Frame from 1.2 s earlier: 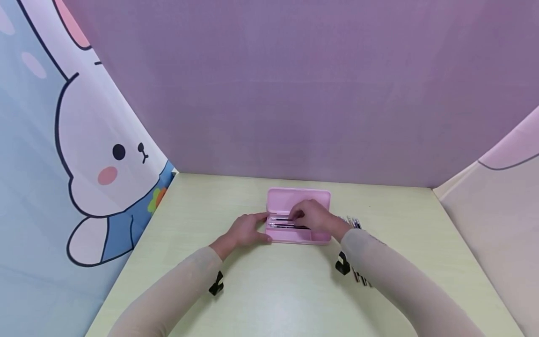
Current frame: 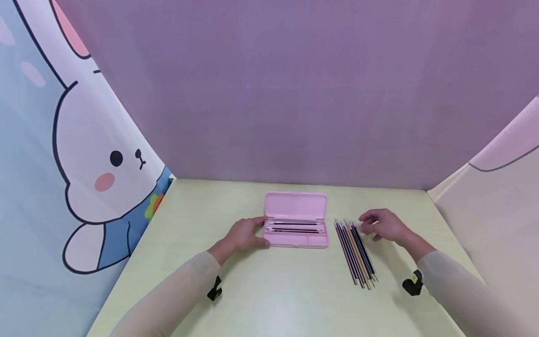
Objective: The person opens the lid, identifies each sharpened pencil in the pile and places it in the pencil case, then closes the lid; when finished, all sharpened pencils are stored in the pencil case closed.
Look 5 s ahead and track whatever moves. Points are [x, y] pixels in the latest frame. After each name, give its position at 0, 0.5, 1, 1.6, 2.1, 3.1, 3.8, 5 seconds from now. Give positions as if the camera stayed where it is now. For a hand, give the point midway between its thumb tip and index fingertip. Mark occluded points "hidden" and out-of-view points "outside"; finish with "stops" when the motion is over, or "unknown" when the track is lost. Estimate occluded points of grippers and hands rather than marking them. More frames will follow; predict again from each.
dark blue pencil: [364, 251] [364, 251] [366, 249] [369, 248] [373, 244] [314, 212] [294, 221] [295, 224]
right hand: [359, 225] [362, 235] [360, 235] [361, 234] [362, 229] [303, 211] [282, 218] [284, 226]

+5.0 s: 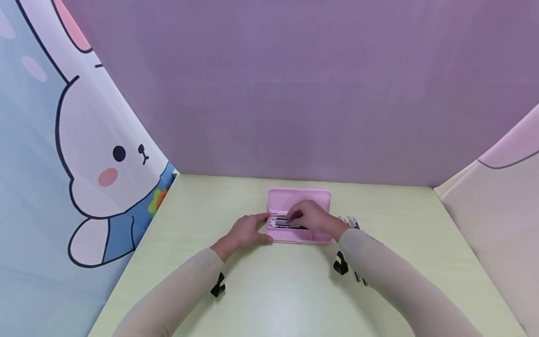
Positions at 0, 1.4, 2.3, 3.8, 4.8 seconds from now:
silver gray pencil: hidden [367, 251] [369, 248] [345, 218] [298, 226]
right hand: [287, 223] [357, 227] [361, 232] [334, 205] [287, 223]

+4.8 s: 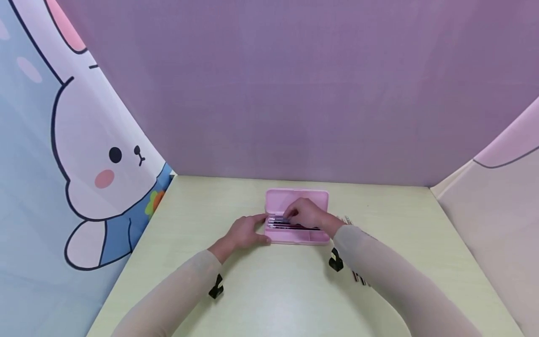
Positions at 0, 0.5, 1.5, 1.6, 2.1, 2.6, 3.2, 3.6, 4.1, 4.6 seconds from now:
black pencil: hidden hidden hidden [362, 242] [362, 242] [362, 242] [366, 243] [367, 241] [369, 237] [358, 218]
right hand: [285, 221] [285, 223] [307, 206] [315, 203] [349, 208] [354, 218] [354, 224] [355, 224] [356, 217] [340, 200]

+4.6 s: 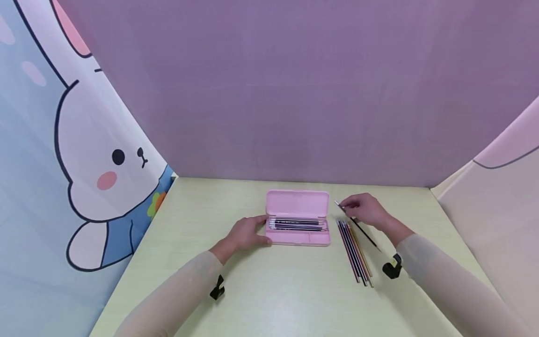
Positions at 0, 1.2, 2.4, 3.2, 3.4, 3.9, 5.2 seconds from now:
pink pencil case: [297, 219] [297, 219] [297, 219] [297, 219] [297, 219] [298, 225] [298, 230]
black pencil: [359, 227] [297, 217] hidden hidden hidden hidden hidden
left hand: [268, 229] [270, 227] [265, 218] [262, 206] [263, 205] [265, 203] [269, 226]
right hand: [342, 209] [281, 215] [295, 214] [330, 206] [330, 206] [328, 208] [322, 228]

